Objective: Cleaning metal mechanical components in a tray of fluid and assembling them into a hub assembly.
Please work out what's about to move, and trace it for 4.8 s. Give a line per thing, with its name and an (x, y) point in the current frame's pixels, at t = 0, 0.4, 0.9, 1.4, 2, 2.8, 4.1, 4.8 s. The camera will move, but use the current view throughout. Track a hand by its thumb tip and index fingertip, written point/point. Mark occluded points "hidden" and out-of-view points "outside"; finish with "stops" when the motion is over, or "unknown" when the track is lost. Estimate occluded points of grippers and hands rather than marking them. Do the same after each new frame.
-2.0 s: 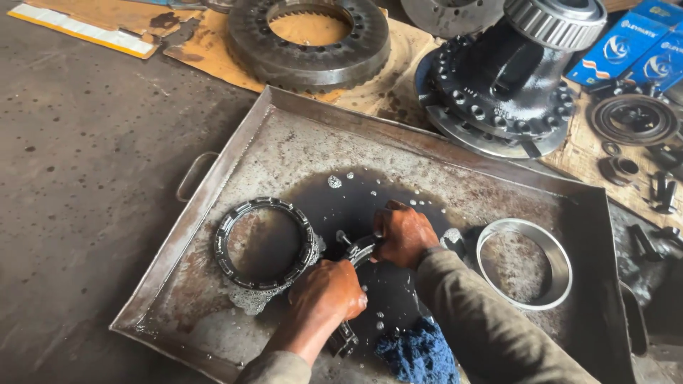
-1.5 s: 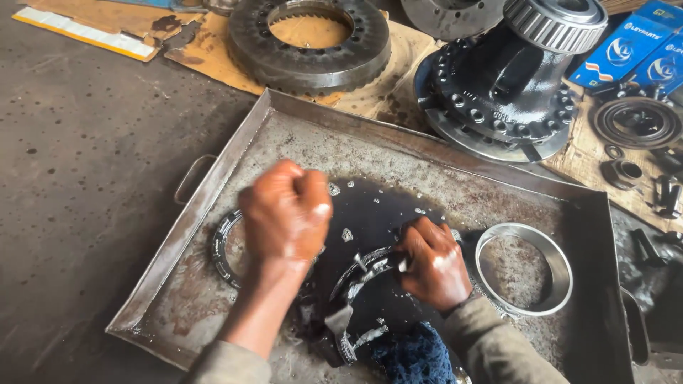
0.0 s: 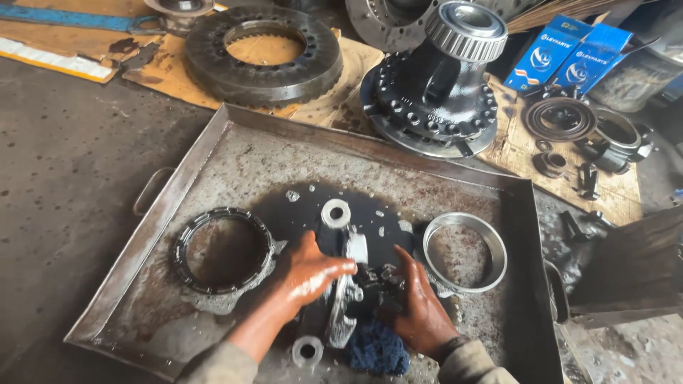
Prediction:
curved metal bearing cap: (329, 283) (316, 275) (312, 284) (309, 289) (301, 288) (301, 288) (307, 284) (306, 282)
blue rag: (376, 349) (357, 344) (374, 283) (314, 216) (315, 220) (320, 229) (335, 278) (334, 289)
left hand: (354, 265)/(322, 243) (332, 250)/(297, 238) (325, 253)/(306, 257) (331, 261)/(308, 254) (320, 257)/(296, 265) (315, 261)/(303, 261) (321, 262)/(299, 249) (311, 262)/(306, 260)
right hand: (379, 317)/(388, 253) (376, 369)/(358, 319) (380, 283)/(375, 267) (318, 218)/(328, 213) (317, 223)/(330, 222) (317, 237)/(336, 236) (325, 285)/(338, 286) (323, 313)/(328, 296)

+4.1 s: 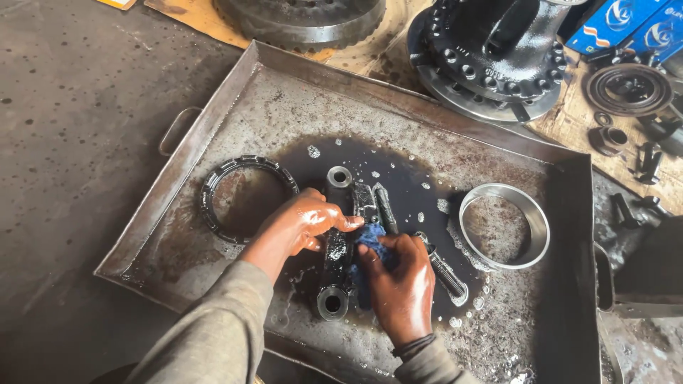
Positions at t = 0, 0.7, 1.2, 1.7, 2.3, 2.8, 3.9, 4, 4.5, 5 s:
blue rag: (372, 241) (371, 252) (366, 242) (378, 353) (409, 321) stops
large hex bolt: (386, 211) (386, 211) (386, 211) (386, 211) (386, 211) (404, 196) (343, 166) stops
large hex bolt: (442, 271) (442, 271) (442, 271) (442, 271) (442, 271) (442, 271) (442, 271) (442, 271) (413, 254) (361, 274)
left hand: (358, 223)/(333, 207) (347, 221)/(342, 219) (341, 224)/(340, 223) (345, 221)/(340, 218) (350, 222)/(332, 221) (346, 221)/(332, 222) (347, 221)/(333, 220) (348, 220)/(333, 220) (347, 222)/(334, 226) (348, 223)/(333, 228)
right hand: (363, 247)/(376, 250) (361, 275)/(366, 259) (370, 260)/(375, 246) (387, 352)/(376, 338) (401, 258)/(392, 220) (402, 212)/(408, 194) (412, 238)/(418, 219) (411, 252)/(419, 233) (403, 252)/(409, 230) (345, 296)/(358, 261)

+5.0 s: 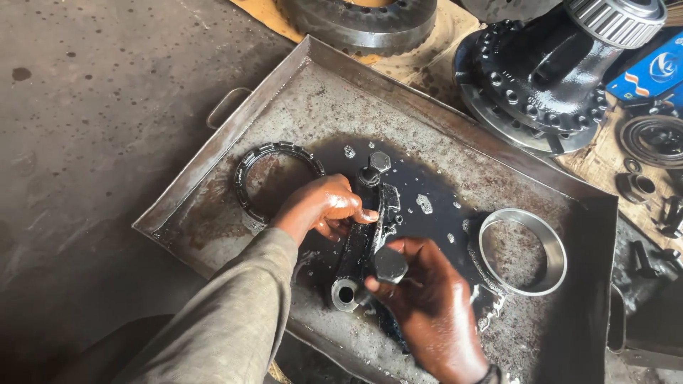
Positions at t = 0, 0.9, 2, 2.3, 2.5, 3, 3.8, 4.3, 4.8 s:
curved metal bearing cap: (363, 237) (386, 238) (410, 235) (419, 237) (418, 236) (420, 238) (414, 240) stops
notched threaded adjuster ring: (280, 185) (280, 185) (280, 185) (288, 181) (287, 183) (304, 202) (357, 228) (357, 227) (358, 235)
large hex bolt: (376, 167) (397, 171) (375, 187) stops
large hex bolt: (388, 267) (383, 294) (355, 295) (365, 292) stops
left hand: (375, 219)/(359, 223) (399, 223)/(374, 218) (346, 205)/(339, 197) (326, 205)/(319, 197) (327, 209)/(323, 201) (336, 232)/(330, 220) (390, 245)/(378, 251) (398, 238)/(382, 235) (384, 238)/(374, 231)
right hand: (370, 285)/(386, 254) (412, 250)/(415, 235) (403, 255)/(409, 262) (406, 247)/(418, 267) (409, 246)/(420, 265) (406, 248)/(424, 271) (425, 239)/(421, 261) stops

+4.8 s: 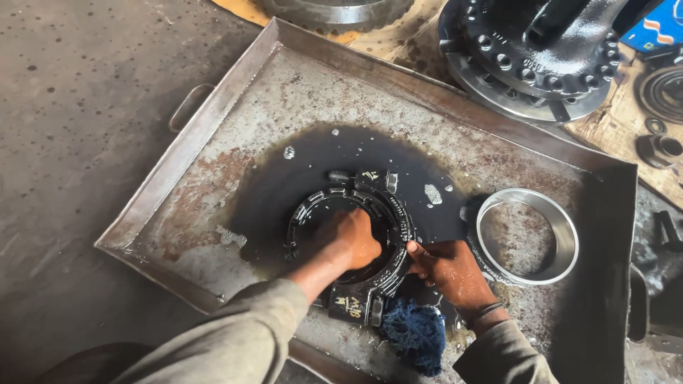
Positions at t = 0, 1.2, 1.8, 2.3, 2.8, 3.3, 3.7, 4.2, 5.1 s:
curved metal bearing cap: (403, 241) (386, 273) (406, 263) (431, 255) (446, 233) (456, 254) (455, 285) (455, 312) (480, 290)
large hex bolt: (363, 179) hidden hidden (403, 154) (474, 154) (532, 193) (566, 272) (571, 278) (578, 287)
large hex bolt: (348, 306) (354, 306) (377, 310) (392, 305) (381, 244) (380, 255) (383, 276) (399, 259) (427, 229)
left hand: (368, 240)/(359, 232) (337, 221)/(332, 210) (353, 154)/(349, 145) (380, 324)/(342, 302) (388, 263)/(356, 249) (375, 258)/(358, 241) (374, 273)/(365, 262) (363, 290)/(369, 291) (433, 241)/(410, 224)
right hand: (410, 242)/(411, 268) (356, 181)/(359, 138) (354, 174)/(364, 165) (377, 165)/(396, 158) (448, 153)/(449, 155) (510, 192)/(506, 180) (548, 264)/(547, 244) (537, 332)/(545, 308) (555, 278)/(577, 274)

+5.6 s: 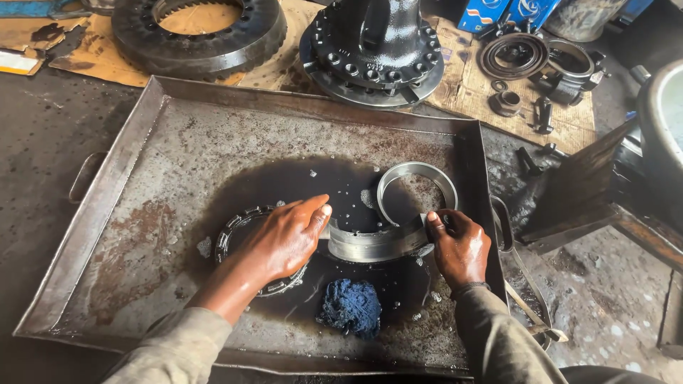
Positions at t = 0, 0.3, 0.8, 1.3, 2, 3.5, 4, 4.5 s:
curved metal bearing cap: (374, 245) (379, 248) (359, 255) (350, 253) (342, 248) (339, 252) (333, 251) (330, 254)
notched threaded adjuster ring: (260, 251) (260, 251) (260, 251) (260, 251) (260, 251) (260, 251) (260, 251) (219, 255)
large hex bolt: (305, 237) (303, 252) (300, 274) (288, 255) (287, 257) hidden (281, 261) hidden
left hand: (327, 210)/(322, 198) (337, 243)/(326, 216) (308, 230)/(298, 234) (294, 202)/(277, 221) (289, 209)/(279, 219) (299, 220)/(281, 223) (242, 220)/(219, 229) (244, 288)/(243, 274)
right hand: (428, 214)/(438, 213) (426, 219)/(435, 220) (411, 220)/(429, 221) (402, 235)/(419, 226) (396, 238)/(420, 220) (382, 244)/(401, 228) stops

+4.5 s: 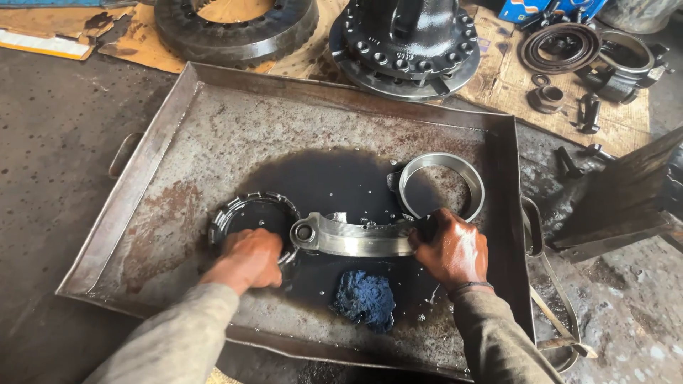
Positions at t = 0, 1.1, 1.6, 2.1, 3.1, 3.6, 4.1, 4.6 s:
curved metal bearing cap: (359, 240) (368, 245) (399, 240) (362, 254) (360, 251) (374, 248) (388, 245) (402, 235)
notched threaded adjuster ring: (254, 233) (351, 178) (363, 190) (358, 191) (350, 187) (351, 196) (361, 205) (346, 218)
left hand: (275, 265)/(275, 253) (368, 205)/(359, 195) (373, 221)/(370, 210) (373, 216)/(356, 205) (361, 226)/(354, 203) (361, 240)/(356, 214) (366, 255)/(355, 242) (354, 262)/(358, 237)
right hand: (412, 231)/(428, 219) (406, 228)/(426, 215) (399, 238)/(421, 183) (387, 235)/(410, 188) (384, 233)/(401, 205) (390, 243)/(386, 209) (393, 239)/(387, 217) (439, 242)/(441, 183)

